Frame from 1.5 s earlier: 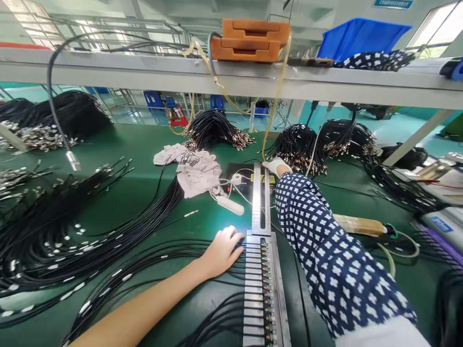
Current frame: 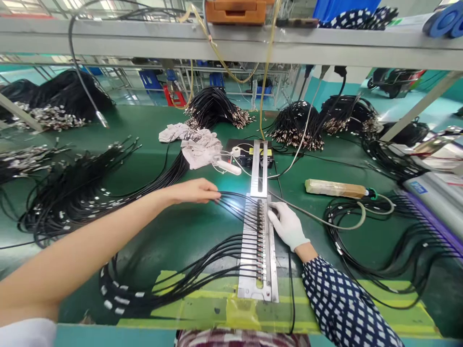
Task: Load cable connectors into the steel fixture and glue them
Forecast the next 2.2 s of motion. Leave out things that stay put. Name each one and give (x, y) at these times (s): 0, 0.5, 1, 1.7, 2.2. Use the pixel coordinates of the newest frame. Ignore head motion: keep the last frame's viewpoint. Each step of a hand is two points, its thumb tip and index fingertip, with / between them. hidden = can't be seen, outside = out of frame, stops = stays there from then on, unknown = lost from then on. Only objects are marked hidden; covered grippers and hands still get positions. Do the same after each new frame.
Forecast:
bunch of black cables with connectors: (156, 253) (147, 258) (145, 249) (149, 242) (151, 230)
left hand: (217, 203)/(207, 210) (194, 224)/(192, 215) (191, 277)/(190, 272) (201, 258)/(185, 272) (195, 236)/(194, 212)

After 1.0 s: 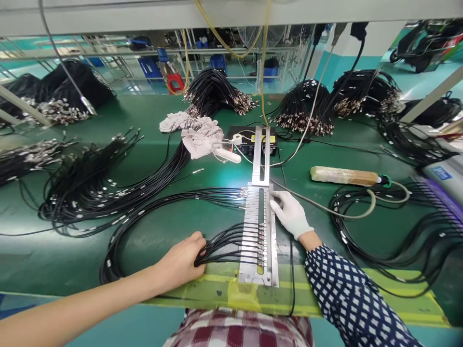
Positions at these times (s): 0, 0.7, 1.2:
bunch of black cables with connectors: (148, 236) (151, 230) (154, 218)
left hand: (194, 262)/(193, 258) (202, 246)/(187, 258) (197, 224)/(195, 202)

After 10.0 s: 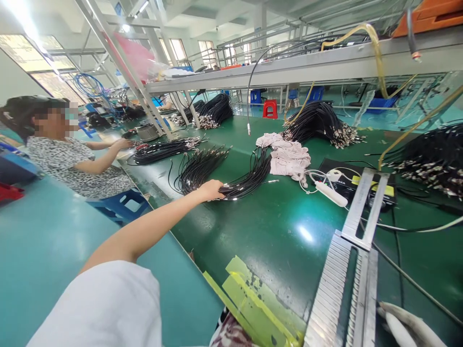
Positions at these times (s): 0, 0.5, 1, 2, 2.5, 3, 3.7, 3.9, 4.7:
bunch of black cables with connectors: (239, 189) (236, 182) (244, 171) (234, 199) (237, 201) (252, 156) (230, 288) (228, 278) (234, 297)
left hand: (218, 195)/(214, 191) (214, 176)/(212, 173) (229, 130)/(228, 126) (216, 221)/(206, 215) (221, 222)/(214, 220) (202, 108)/(193, 106) (240, 209)/(245, 208) (240, 198)/(241, 192) (205, 216)/(192, 218)

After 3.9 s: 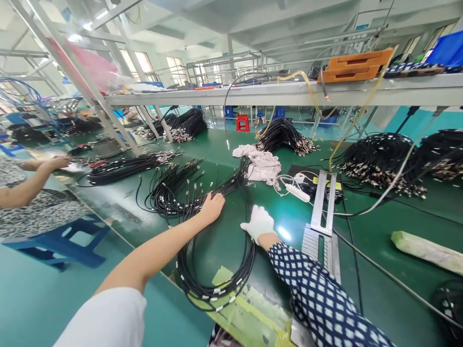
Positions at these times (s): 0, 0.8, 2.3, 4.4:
bunch of black cables with connectors: (216, 291) (224, 305) (229, 312) (234, 308)
left hand: (221, 207)/(222, 201) (186, 230)/(171, 235) (200, 224)/(188, 223) (212, 224)/(222, 213)
right hand: (237, 226)/(246, 212) (277, 232)/(273, 229) unknown

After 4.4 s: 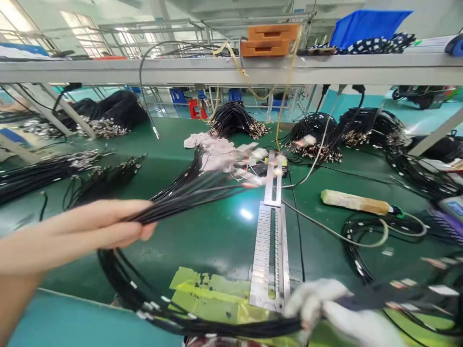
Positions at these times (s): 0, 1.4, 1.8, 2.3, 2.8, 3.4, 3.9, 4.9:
bunch of black cables with connectors: (166, 310) (183, 233) (185, 231) (188, 230) (178, 232) (178, 235) (181, 233) (180, 242)
left hand: (138, 230)/(154, 213) (244, 229)/(245, 229) (246, 219)/(250, 222) (247, 215)/(252, 220) (241, 219)/(251, 222) (247, 231)/(246, 234) (251, 219)/(255, 224) (239, 241)/(242, 238)
right hand: (296, 300)/(279, 323) (289, 221)/(283, 214) (285, 221)/(280, 216) (282, 226)/(272, 221) (282, 227)/(272, 222) (282, 230)/(273, 225) (282, 229)/(273, 225) (280, 233)/(267, 224)

